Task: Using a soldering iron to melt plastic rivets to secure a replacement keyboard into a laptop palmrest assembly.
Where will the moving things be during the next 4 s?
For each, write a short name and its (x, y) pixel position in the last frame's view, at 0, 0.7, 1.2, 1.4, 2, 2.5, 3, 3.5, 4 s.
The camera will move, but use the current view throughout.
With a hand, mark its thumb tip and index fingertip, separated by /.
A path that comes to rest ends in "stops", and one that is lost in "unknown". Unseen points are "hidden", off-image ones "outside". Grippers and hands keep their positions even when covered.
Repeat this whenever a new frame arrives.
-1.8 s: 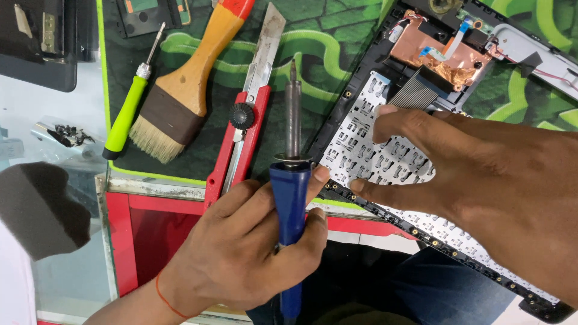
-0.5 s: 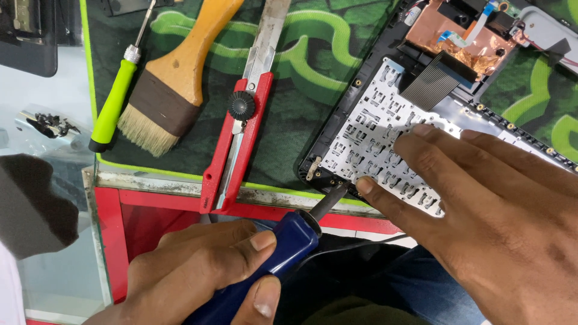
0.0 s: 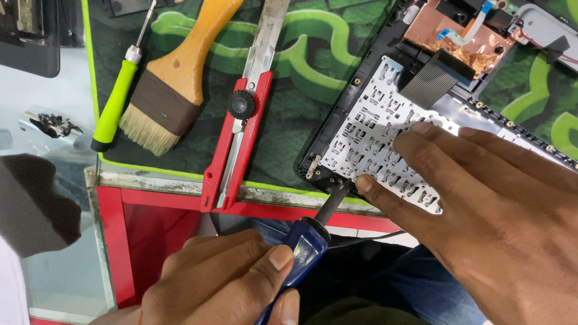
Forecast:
blue-handled soldering iron: (304, 244) (313, 251) (301, 250) (281, 239) (332, 194) (57, 188) (204, 225) (313, 238) (314, 235)
left hand: (290, 284)/(288, 249) (301, 282)/(286, 299) (281, 296)/(270, 273) (264, 305)/(252, 241) (343, 240)/(355, 231) (181, 179)/(224, 189) (202, 247)/(226, 251) (298, 241)/(259, 270) (323, 249)/(301, 255)
right hand: (404, 204)/(368, 178) (416, 207)/(368, 177) (414, 209)/(370, 180) (416, 210)/(369, 178) (420, 219)/(372, 182) (495, 188)/(391, 171) (389, 151)/(426, 155) (370, 184)/(425, 216) (368, 184)/(430, 216)

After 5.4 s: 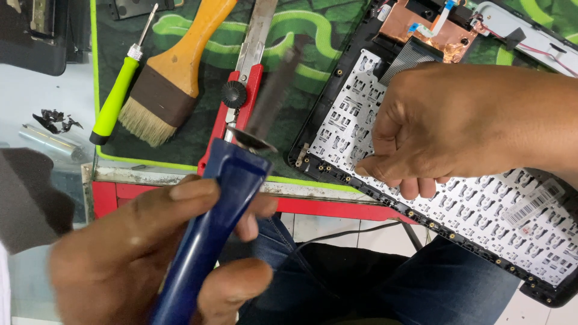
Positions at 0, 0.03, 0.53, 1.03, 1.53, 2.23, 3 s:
blue-handled soldering iron: (232, 181) (232, 173) (356, 202) (220, 221) (309, 238) (321, 212) (351, 217)
left hand: (242, 297)/(208, 198) (269, 281)/(236, 192) (379, 236)/(362, 241) (220, 255)/(258, 238) (281, 228)/(275, 219) (264, 191)/(260, 194) (329, 215)/(310, 235)
right hand: (359, 170)/(403, 191) (358, 169)/(404, 193) (383, 172)/(393, 191) (409, 188)/(430, 185) (388, 184)/(434, 193) (380, 177)/(438, 190) (381, 181)/(441, 189)

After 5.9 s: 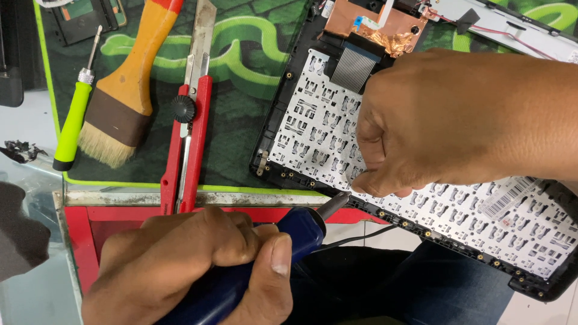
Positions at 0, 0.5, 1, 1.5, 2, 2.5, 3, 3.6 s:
blue-handled soldering iron: (298, 232) (306, 249) (305, 252) (307, 252) (305, 251) (305, 251) (300, 252) (312, 255)
left hand: (287, 285)/(276, 314) (315, 275)/(287, 275) (317, 284)/(285, 280) (318, 280)/(285, 279) (316, 282)/(287, 272) (318, 282)/(287, 276) (309, 281)/(274, 280) (305, 263)/(265, 293)
right hand: (356, 189)/(409, 192) (357, 191)/(407, 192) (359, 193)/(408, 193) (360, 193)/(408, 193) (360, 192)/(411, 193) (359, 191)/(412, 192) (358, 190)/(412, 190) (398, 197)/(417, 190)

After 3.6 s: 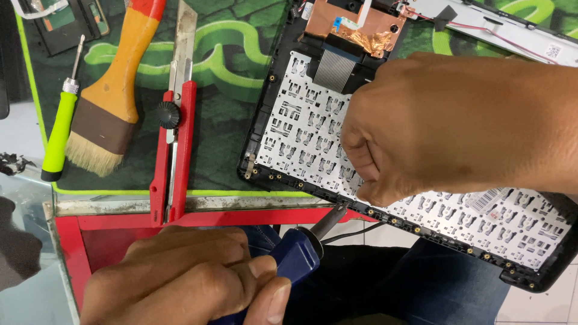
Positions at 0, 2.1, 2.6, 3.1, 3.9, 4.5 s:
blue-handled soldering iron: (294, 255) hidden (204, 185) (223, 194) (311, 233) (309, 257)
right hand: (384, 194)/(402, 186) (366, 196)/(399, 182) (393, 196)/(405, 184) (343, 158)/(405, 192) (355, 170)/(385, 190) (341, 172)/(393, 191)

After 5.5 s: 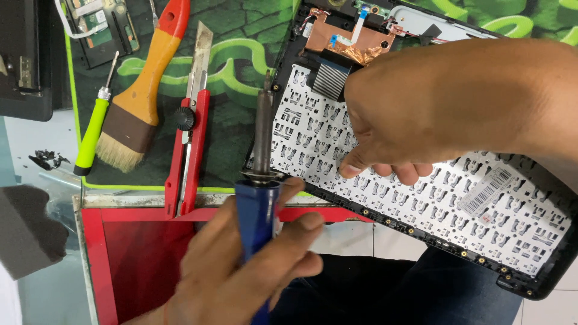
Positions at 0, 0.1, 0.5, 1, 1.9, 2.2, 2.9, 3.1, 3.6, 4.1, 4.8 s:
blue-handled soldering iron: (257, 206) (297, 211) (330, 218) (228, 225) (309, 196) (314, 197) (332, 222) (328, 230) (255, 169) (341, 176) (202, 168)
left hand: (306, 253)/(313, 221) (350, 249)/(340, 229) (363, 253)/(345, 240) (222, 241)/(247, 217) (299, 212)/(296, 206) (308, 220)/(307, 210) (346, 239)/(340, 254) (338, 238)/(323, 262) (333, 221)/(307, 160) (381, 216)/(357, 211) (232, 257)/(198, 178)
right hand: (345, 167)/(401, 185) (356, 160)/(404, 184) (362, 159)/(414, 181) (365, 161)/(425, 162) (363, 149)/(413, 179) (361, 149)/(403, 176) (364, 149)/(399, 175) (359, 150)/(401, 175) (363, 146)/(413, 177) (365, 143)/(419, 167) (360, 159)/(429, 177)

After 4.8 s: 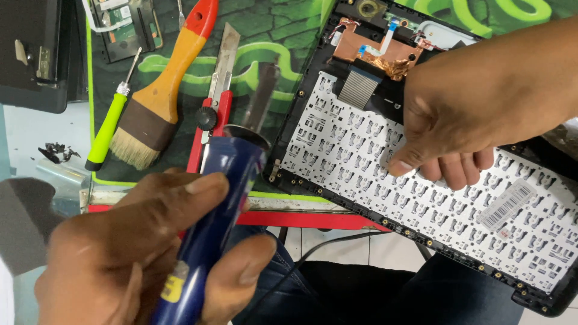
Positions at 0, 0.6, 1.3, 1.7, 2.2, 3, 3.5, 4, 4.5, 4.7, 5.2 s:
blue-handled soldering iron: (229, 172) (297, 207) (339, 222) (346, 222) (347, 215) (333, 195) (348, 215) (361, 233) (390, 226) (393, 219) (310, 244)
left hand: (256, 264)/(224, 182) (305, 246)/(305, 237) (332, 236)/(323, 255) (340, 231)/(333, 242) (335, 217)/(301, 254) (395, 252)/(395, 204) (404, 300)/(386, 233) (347, 232)/(333, 264) (386, 224)/(367, 246) (388, 220)/(368, 241) (259, 249)/(251, 248)
right hand: (384, 169)/(455, 191) (385, 174)/(450, 192) (383, 173)/(441, 194) (382, 173)/(435, 189) (388, 176)/(441, 196) (389, 174)/(461, 190) (404, 182)/(470, 188) (406, 184)/(480, 188) (412, 185)/(480, 193) (409, 187)/(477, 195) (413, 185)/(469, 193)

